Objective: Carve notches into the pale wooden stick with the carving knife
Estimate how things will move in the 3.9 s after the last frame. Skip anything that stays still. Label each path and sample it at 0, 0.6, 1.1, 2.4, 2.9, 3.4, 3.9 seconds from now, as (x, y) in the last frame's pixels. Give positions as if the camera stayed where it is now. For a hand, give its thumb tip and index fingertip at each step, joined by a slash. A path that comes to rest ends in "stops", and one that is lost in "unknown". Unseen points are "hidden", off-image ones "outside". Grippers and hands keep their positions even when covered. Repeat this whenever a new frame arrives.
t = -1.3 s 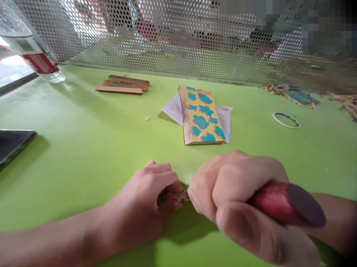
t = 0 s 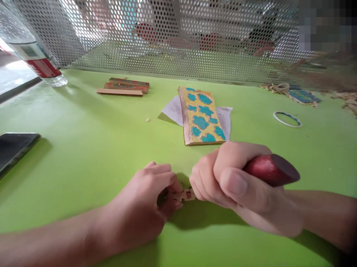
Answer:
red-handled carving knife: (263, 169) hidden (255, 168) hidden (224, 130) (239, 137) hidden
pale notched wooden stick: (189, 195) (188, 198) (188, 196) (188, 197) (197, 199) (195, 198) (187, 197)

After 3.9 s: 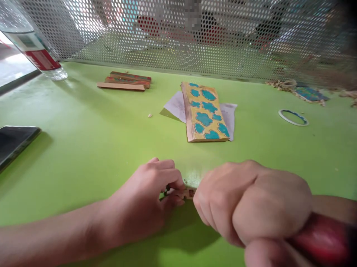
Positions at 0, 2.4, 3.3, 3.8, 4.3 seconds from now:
red-handled carving knife: hidden hidden (241, 122) (268, 161) (235, 126)
pale notched wooden stick: (189, 194) hidden (198, 194) (191, 193) (197, 194)

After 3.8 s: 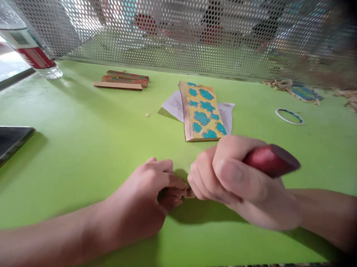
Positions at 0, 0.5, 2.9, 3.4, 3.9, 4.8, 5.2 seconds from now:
red-handled carving knife: (264, 159) (232, 125) (201, 124) hidden (208, 149) hidden hidden
pale notched wooden stick: (190, 193) (195, 193) (192, 190) (179, 193) (187, 192) (183, 195) (186, 194)
left hand: (171, 192)/(179, 202) (175, 193)/(185, 200) (174, 201)/(178, 205) (171, 194)/(167, 207) (171, 201)/(172, 210) (174, 200)/(173, 212) (174, 201)/(174, 211)
right hand: (193, 164)/(239, 190) (209, 116)/(224, 150) (162, 122)/(195, 143) unknown

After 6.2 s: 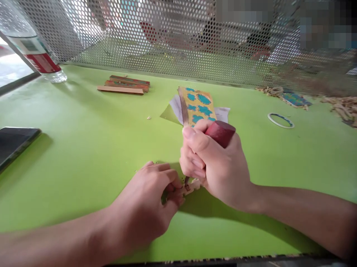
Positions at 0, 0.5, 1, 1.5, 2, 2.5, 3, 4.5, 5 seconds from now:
red-handled carving knife: (218, 134) (203, 123) (216, 126) (220, 127) (220, 124) (203, 146) (224, 127) (226, 135) (238, 155)
right hand: (181, 130)/(202, 153) (174, 121)/(200, 140) (182, 120)/(203, 146) (193, 117)/(212, 145) (193, 118)/(210, 142) (191, 119)/(206, 140) (200, 116)/(217, 147) (190, 127)/(212, 159) (190, 154)/(220, 182)

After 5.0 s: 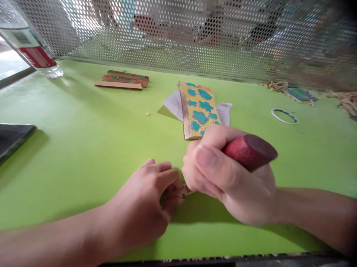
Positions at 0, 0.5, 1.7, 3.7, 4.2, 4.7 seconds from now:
red-handled carving knife: (243, 152) (216, 136) (204, 128) (224, 128) (240, 141) (217, 122)
right hand: (188, 151)/(221, 182) (168, 138)/(202, 162) (160, 135)/(198, 155) (191, 129)/(216, 159) (198, 138)/(226, 178) (189, 121)/(210, 146)

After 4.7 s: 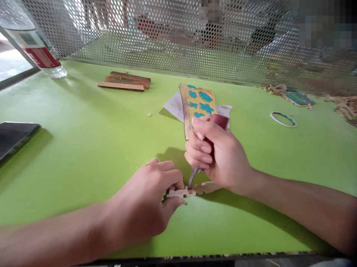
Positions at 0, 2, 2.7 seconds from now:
red-handled carving knife: (218, 123) (227, 140) (219, 122)
right hand: (191, 122)/(211, 146) (182, 154)/(209, 179) (191, 122)/(208, 143)

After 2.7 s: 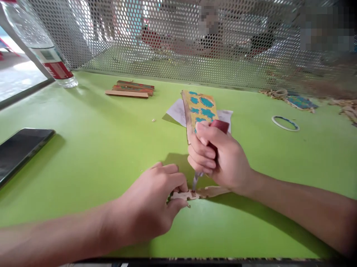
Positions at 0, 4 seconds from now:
red-handled carving knife: (219, 128) (262, 183)
right hand: (193, 128)/(209, 147) (196, 179)/(242, 206)

